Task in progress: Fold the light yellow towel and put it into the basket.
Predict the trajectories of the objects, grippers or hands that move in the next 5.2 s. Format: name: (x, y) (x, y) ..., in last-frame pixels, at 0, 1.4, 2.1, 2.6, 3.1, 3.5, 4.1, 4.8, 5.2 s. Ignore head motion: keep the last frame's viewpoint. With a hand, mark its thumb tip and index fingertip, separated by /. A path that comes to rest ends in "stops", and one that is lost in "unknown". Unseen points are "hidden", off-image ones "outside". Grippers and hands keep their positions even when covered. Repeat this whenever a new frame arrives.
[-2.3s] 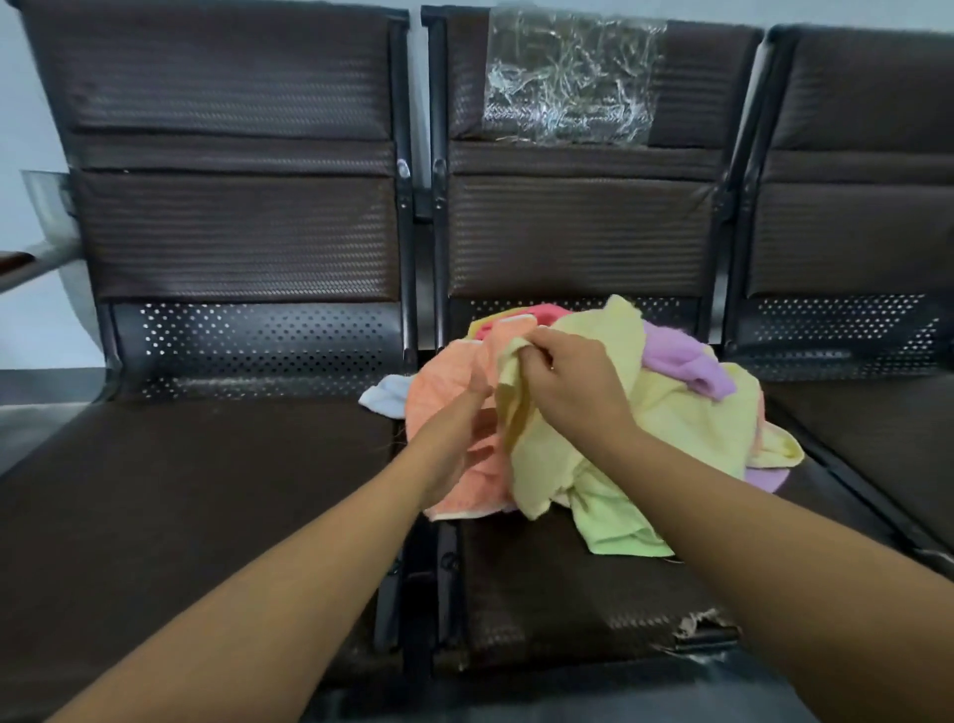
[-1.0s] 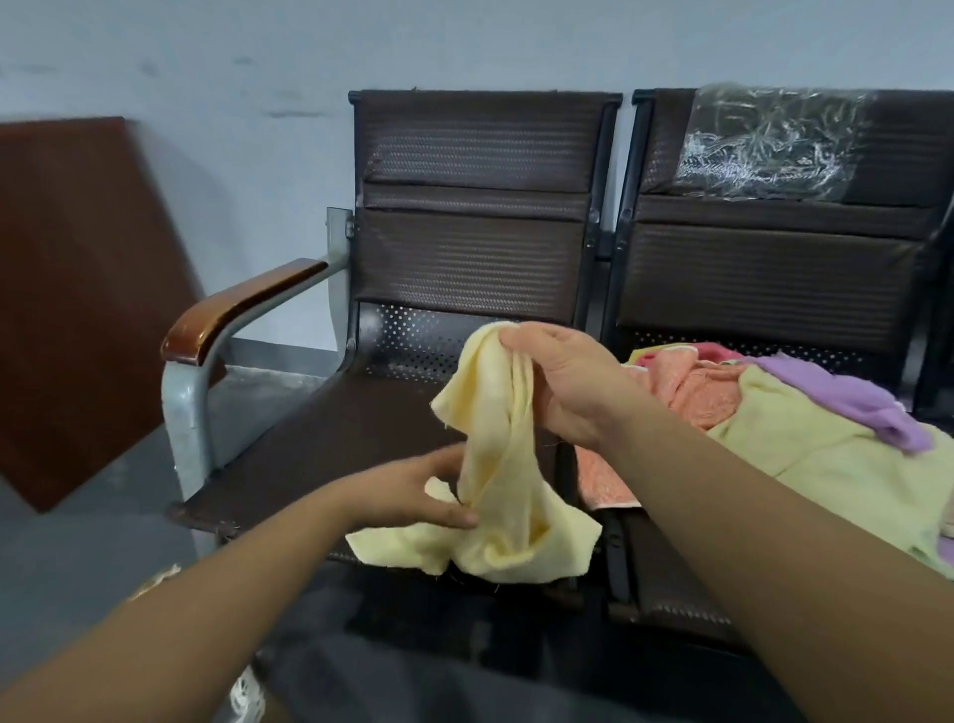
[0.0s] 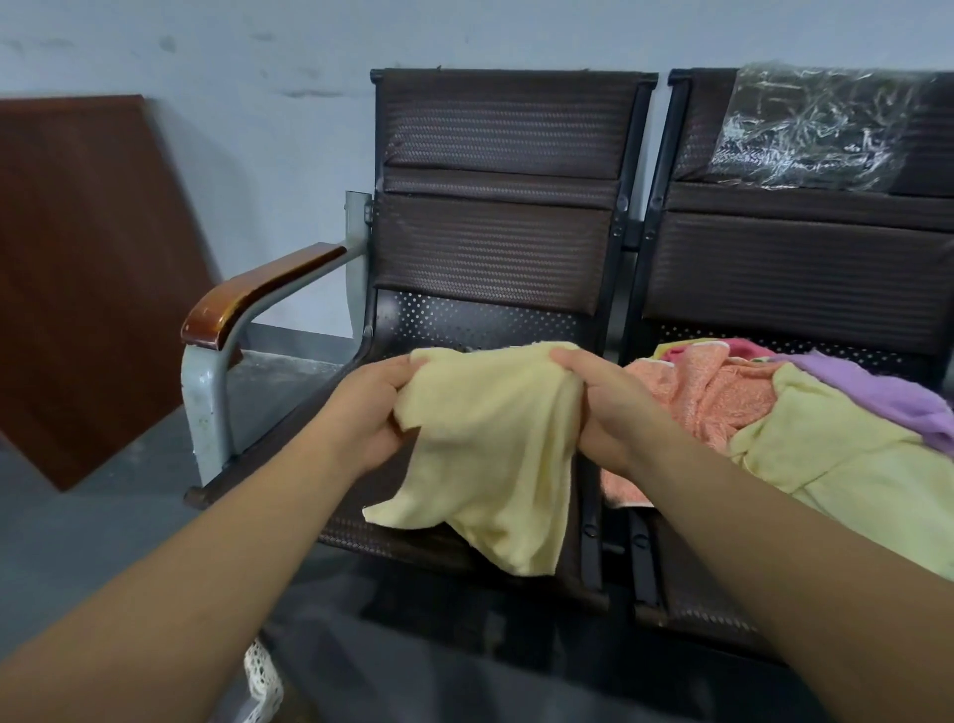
light yellow towel: (489, 447) (475, 469) (460, 449) (467, 489) (459, 442) (470, 463) (470, 361) (479, 369) (457, 358)
left hand: (430, 363)/(453, 355) (452, 368)/(477, 388) (433, 364)/(472, 366) (498, 409)/(505, 408) (458, 389)/(466, 376) (447, 389)/(457, 395) (334, 247)/(348, 241) (295, 249)/(319, 243) (311, 250)/(317, 268)
right hand: (547, 355)/(526, 358) (526, 376)/(525, 370) (536, 361)/(494, 433) (476, 385)/(474, 390) (525, 350)/(477, 421) (519, 355)/(512, 381) (624, 221)/(612, 254) (642, 238)/(627, 256) (591, 258)/(589, 253)

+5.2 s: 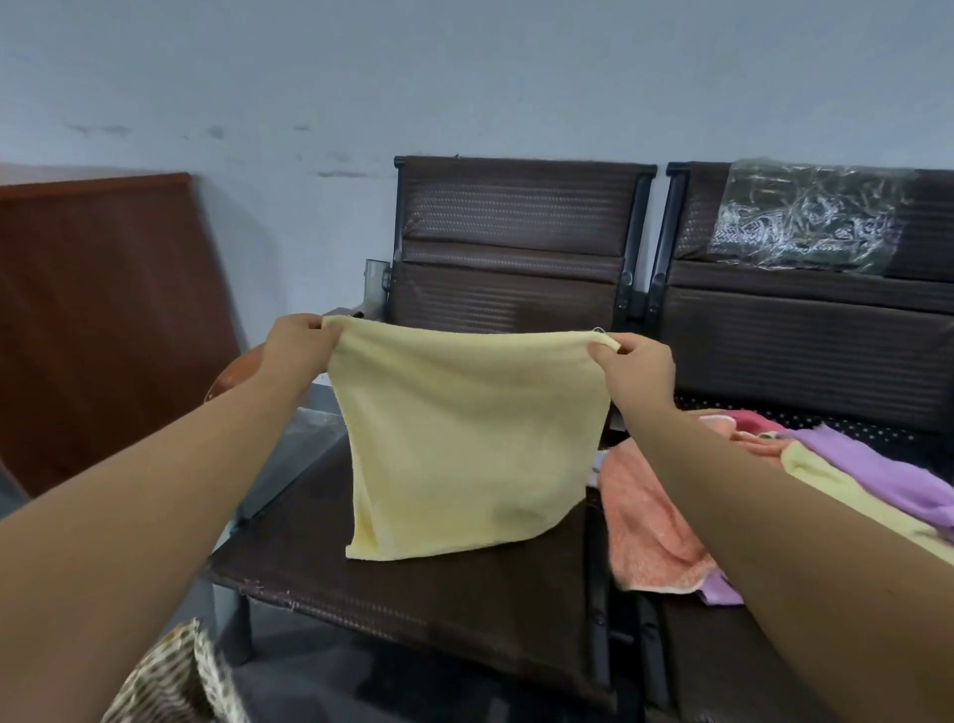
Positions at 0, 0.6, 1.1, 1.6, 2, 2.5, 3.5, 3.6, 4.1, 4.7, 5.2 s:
light yellow towel: (465, 440) (466, 338) (466, 530) (462, 533) (458, 526) (462, 571) (459, 533) (460, 534) (487, 537) (496, 538) (474, 537)
left hand: (332, 331)/(337, 347) (332, 270)/(335, 269) (334, 518)/(325, 526) (326, 528)/(319, 507) (315, 510)/(317, 518) (336, 509)/(334, 517) (372, 520)/(362, 517) (373, 512)/(367, 501) (449, 512)/(448, 518) (443, 559)/(427, 560) (426, 527)/(421, 532)
right hand: (594, 344)/(593, 338) (591, 267)/(586, 251) (569, 529)/(581, 522) (599, 528)/(594, 521) (601, 503)/(600, 504) (588, 511)/(595, 520) (452, 552)/(460, 522) (452, 554)/(461, 527) (471, 517)/(488, 532) (466, 528)/(471, 508) (443, 518)/(437, 546)

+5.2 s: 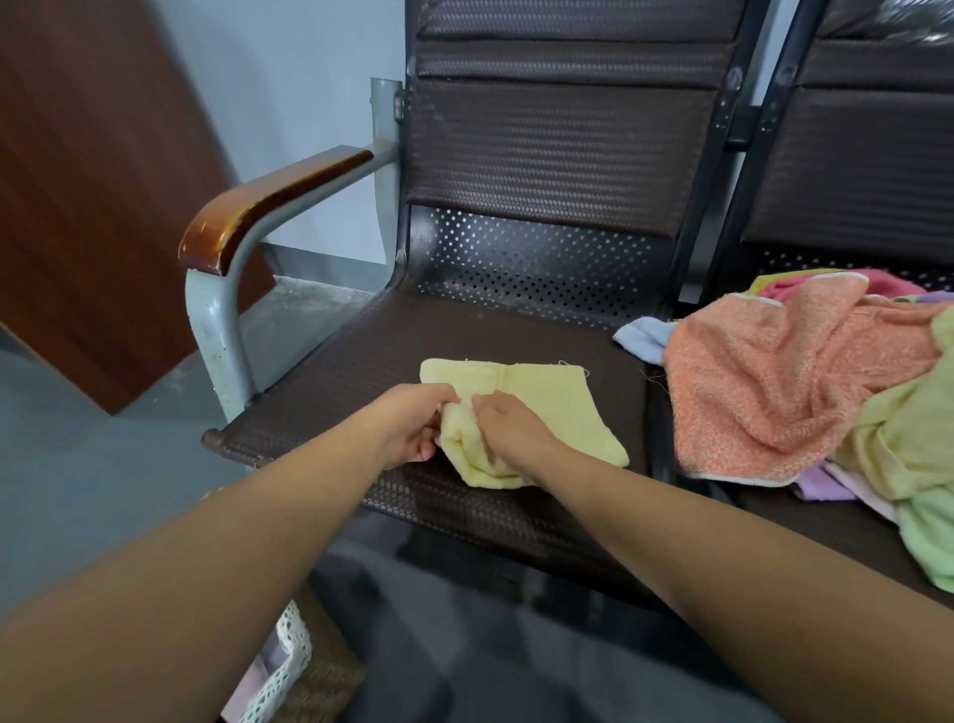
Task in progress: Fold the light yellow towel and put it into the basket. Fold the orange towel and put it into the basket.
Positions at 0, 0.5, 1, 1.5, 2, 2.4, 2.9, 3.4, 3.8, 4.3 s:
light yellow towel: (514, 417) (554, 440) (544, 429) (277, 380) (45, 634) outside outside outside outside outside
left hand: (457, 405)/(451, 410) (542, 359)/(540, 372) (530, 385)/(518, 402) (302, 329)/(323, 328) (77, 583)/(102, 559) (67, 711)/(38, 655) outside outside outside (32, 489)/(44, 468)
right hand: (478, 396)/(471, 426) (544, 370)/(562, 383) (554, 398)/(561, 408) (364, 323)/(369, 334) (142, 547)/(160, 542) (131, 697)/(136, 677) outside outside/(157, 710) outside/(169, 682) (131, 486)/(171, 454)

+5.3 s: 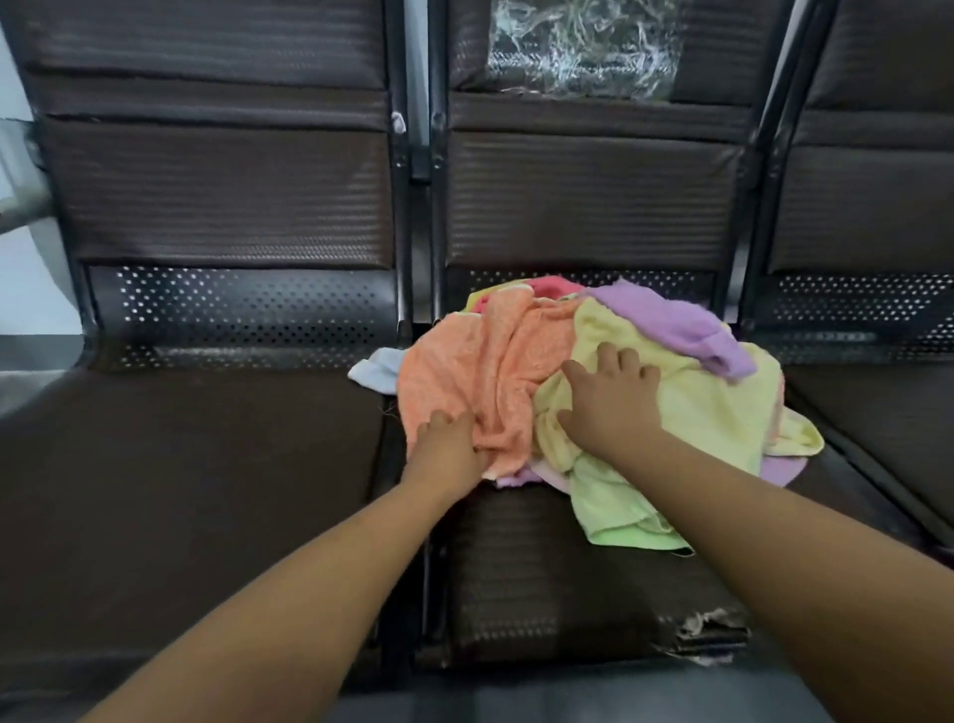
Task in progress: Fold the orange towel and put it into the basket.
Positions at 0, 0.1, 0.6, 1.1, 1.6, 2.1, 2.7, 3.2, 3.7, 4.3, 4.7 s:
orange towel: (480, 376) (486, 374) (446, 446) (487, 465) (454, 459) (378, 451) (368, 532) (265, 549) (237, 560) (215, 535) (218, 556)
second pale yellow towel: (678, 402) (678, 402) (697, 411) (694, 436) (583, 487) (522, 480) (517, 532) (524, 555) (395, 695) stops
left hand: (487, 452)/(471, 425) (479, 427)/(470, 433) (419, 370)/(408, 382) (539, 395)/(485, 376) (480, 405)/(438, 440) (355, 391)/(325, 447) (447, 476)/(414, 506) (274, 412)/(313, 444) (184, 377)/(264, 381) (61, 382)/(178, 394) (151, 480)/(188, 434)
right hand: (562, 408)/(572, 366) (569, 411)/(576, 376) (551, 403)/(533, 367) (566, 402)/(542, 403) (540, 448)/(552, 400) (579, 434)/(570, 410) (505, 481)/(541, 416) (513, 466)/(525, 461) (210, 400)/(239, 434) (267, 380)/(253, 417) (204, 411)/(199, 447)

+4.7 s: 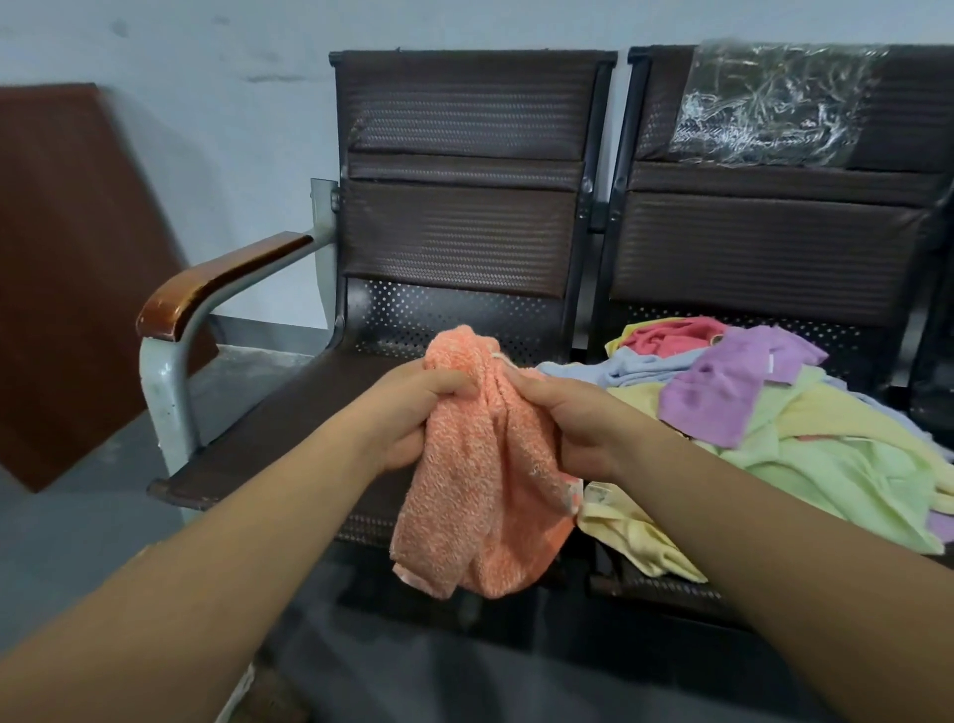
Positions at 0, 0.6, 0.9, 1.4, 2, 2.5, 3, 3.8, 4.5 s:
orange towel: (483, 465) (488, 479) (498, 472) (484, 440) (477, 348) (455, 402) (433, 404) (401, 259) (414, 443)
left hand: (474, 403)/(491, 380) (497, 433)/(485, 403) (407, 376)/(406, 403) (392, 367)/(384, 356) (310, 215)/(324, 231) (306, 258)/(296, 254) (246, 287)/(265, 302) (248, 204)/(255, 198) (262, 467)/(276, 466)
right hand: (504, 368)/(484, 393) (526, 370)/(515, 378) (534, 357)/(532, 373) (560, 339)/(554, 339) (621, 234)/(621, 240) (609, 257)/(599, 244) (577, 293)/(574, 286) (539, 203)/(543, 195) (563, 449)/(563, 442)

